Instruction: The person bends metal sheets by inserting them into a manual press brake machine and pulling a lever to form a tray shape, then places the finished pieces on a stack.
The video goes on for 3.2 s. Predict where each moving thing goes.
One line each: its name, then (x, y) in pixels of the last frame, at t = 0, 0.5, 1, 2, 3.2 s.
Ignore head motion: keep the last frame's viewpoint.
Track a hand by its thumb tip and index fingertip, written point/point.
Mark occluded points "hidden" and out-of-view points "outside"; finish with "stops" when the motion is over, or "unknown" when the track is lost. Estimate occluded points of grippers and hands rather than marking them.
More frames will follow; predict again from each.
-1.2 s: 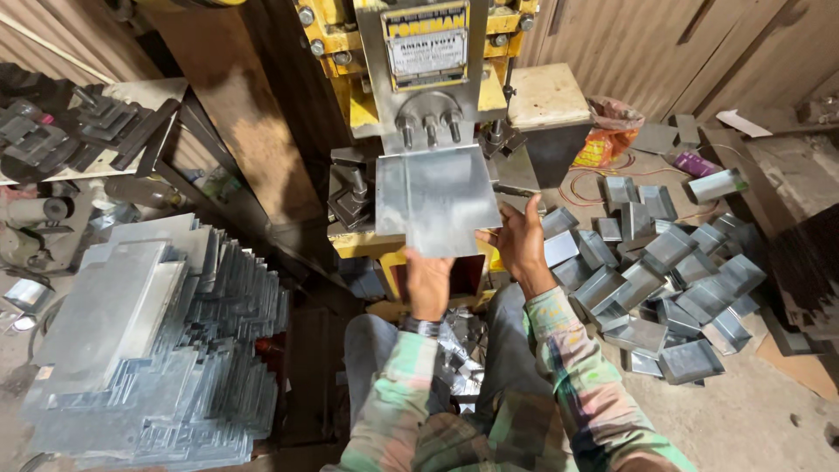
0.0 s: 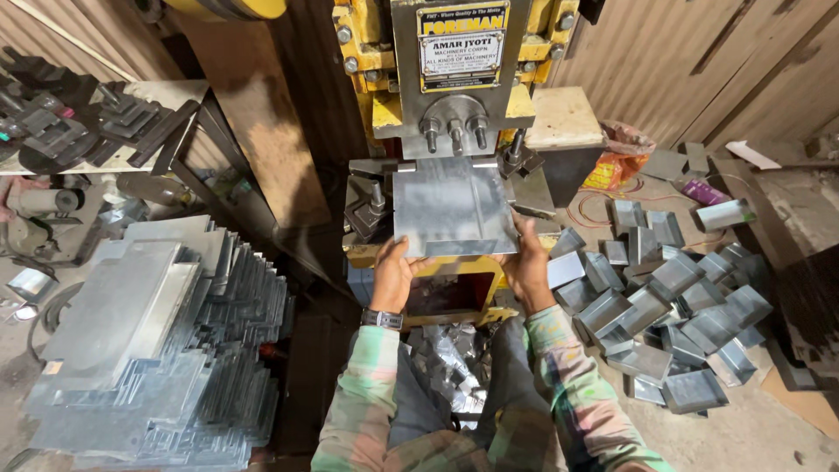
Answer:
galvanized metal sheet tray: (452, 207) (464, 173) (486, 197) (452, 187) (472, 270)
left hand: (403, 240)/(410, 235) (363, 237)/(417, 219) (368, 259)/(398, 248) (384, 287)/(415, 278) (396, 236)/(418, 229)
right hand: (531, 219)/(503, 209) (547, 208)/(501, 206) (536, 218)/(533, 220) (499, 207)/(459, 207) (514, 218)/(500, 225)

